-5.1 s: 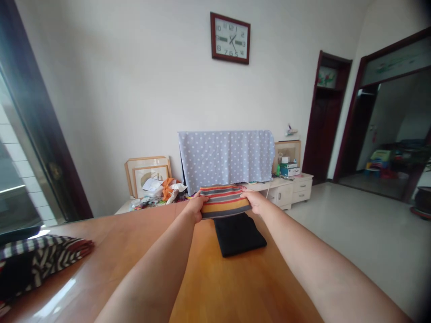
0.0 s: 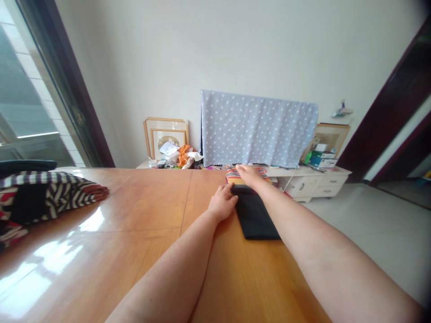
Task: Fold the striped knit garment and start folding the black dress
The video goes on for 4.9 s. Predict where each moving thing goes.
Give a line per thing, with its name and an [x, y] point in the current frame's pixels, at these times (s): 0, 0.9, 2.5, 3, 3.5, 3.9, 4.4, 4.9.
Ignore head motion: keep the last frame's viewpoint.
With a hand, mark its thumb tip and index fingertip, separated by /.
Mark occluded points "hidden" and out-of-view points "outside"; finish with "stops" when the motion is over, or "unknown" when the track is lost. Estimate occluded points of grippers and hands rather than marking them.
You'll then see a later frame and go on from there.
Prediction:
left hand: [237, 198]/[234, 183] [227, 195]/[224, 185] unknown
right hand: [239, 167]/[240, 169] [221, 260]/[222, 271] [214, 274]/[220, 275] [214, 273]/[221, 277] [214, 273]/[222, 278] [214, 275]/[222, 283] [180, 280]/[189, 300] outside

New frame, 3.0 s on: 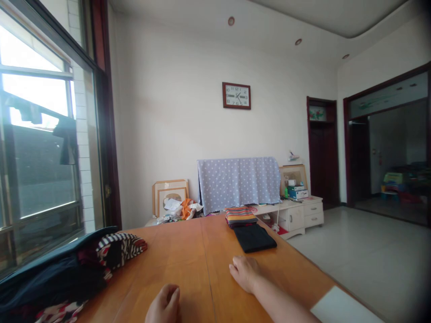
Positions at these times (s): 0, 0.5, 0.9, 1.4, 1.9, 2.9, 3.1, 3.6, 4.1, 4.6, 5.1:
black dress: [54, 283] [54, 283] [54, 283] [54, 283] [54, 283] [54, 283] [54, 283] [35, 298] [33, 297] [29, 301] [33, 304]
right hand: [232, 265]/[237, 270] [232, 265]/[237, 270] [233, 268]/[238, 274] [217, 271]/[223, 281] [205, 284]/[208, 296] [203, 289]/[208, 300] [205, 286]/[208, 297] stops

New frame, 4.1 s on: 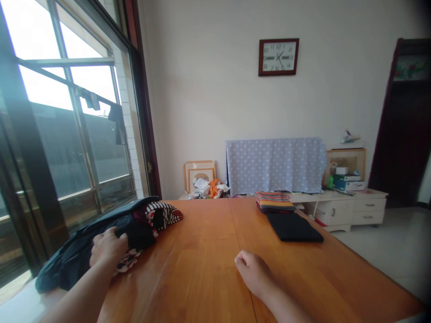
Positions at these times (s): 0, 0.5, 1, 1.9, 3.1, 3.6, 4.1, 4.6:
black dress: [111, 236] [110, 238] [106, 242] [139, 268] [169, 290] [195, 272] [204, 271] hidden
left hand: [126, 234]/[115, 230] [120, 239]/[115, 236] [145, 228]/[146, 225] [239, 253]/[238, 255] [202, 239]/[201, 239] [208, 259]/[202, 243] [202, 252]/[199, 255] unknown
right hand: [238, 259]/[241, 269] [239, 260]/[242, 269] [238, 260]/[243, 271] [243, 253]/[243, 264] [252, 256]/[253, 258] [273, 237]/[274, 235] [274, 235]/[274, 233] [255, 242]/[253, 249]

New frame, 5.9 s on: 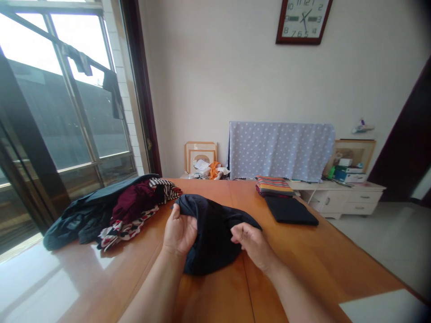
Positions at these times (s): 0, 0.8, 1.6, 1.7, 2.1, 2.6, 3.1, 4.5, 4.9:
black dress: [210, 233] [233, 247] [226, 248] [226, 248] [230, 253] [233, 253] [229, 253] [231, 253] [227, 264]
left hand: [180, 203]/[195, 195] [197, 206]/[197, 209] [207, 215]/[207, 217] [214, 217]/[214, 216] [219, 223]/[218, 226] [220, 220]/[217, 223] [214, 211]/[214, 217] [213, 211]/[218, 223] [211, 219]/[207, 215]
right hand: [237, 230]/[233, 233] [259, 219]/[256, 220] [234, 259]/[236, 258] [235, 245]/[237, 248] [251, 219]/[248, 219] [253, 217]/[249, 215] [239, 235]/[239, 222] [251, 225]/[240, 227] [242, 239]/[232, 245]

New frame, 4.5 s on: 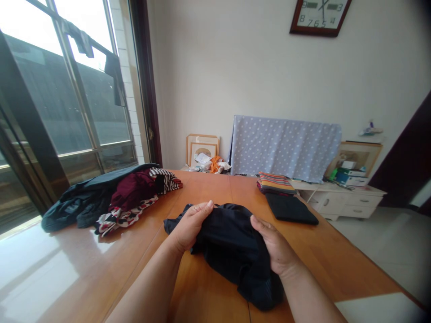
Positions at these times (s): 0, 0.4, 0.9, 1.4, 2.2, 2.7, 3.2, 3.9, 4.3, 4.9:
black dress: [230, 247] [224, 256] [225, 256] [229, 263] [225, 253] [227, 253] [231, 260] [228, 262] [221, 266] [222, 282]
left hand: [214, 203]/[219, 216] [210, 212]/[206, 207] [204, 217]/[204, 215] [221, 228]/[223, 234] [174, 200]/[175, 201] [171, 197]/[170, 195] [211, 210]/[211, 225] [217, 218]/[216, 218] [151, 207]/[156, 206] [121, 247]/[115, 251]
right hand: [253, 220]/[241, 221] [242, 233]/[231, 238] [249, 224]/[250, 217] [249, 234]/[241, 238] [274, 215]/[275, 213] unknown

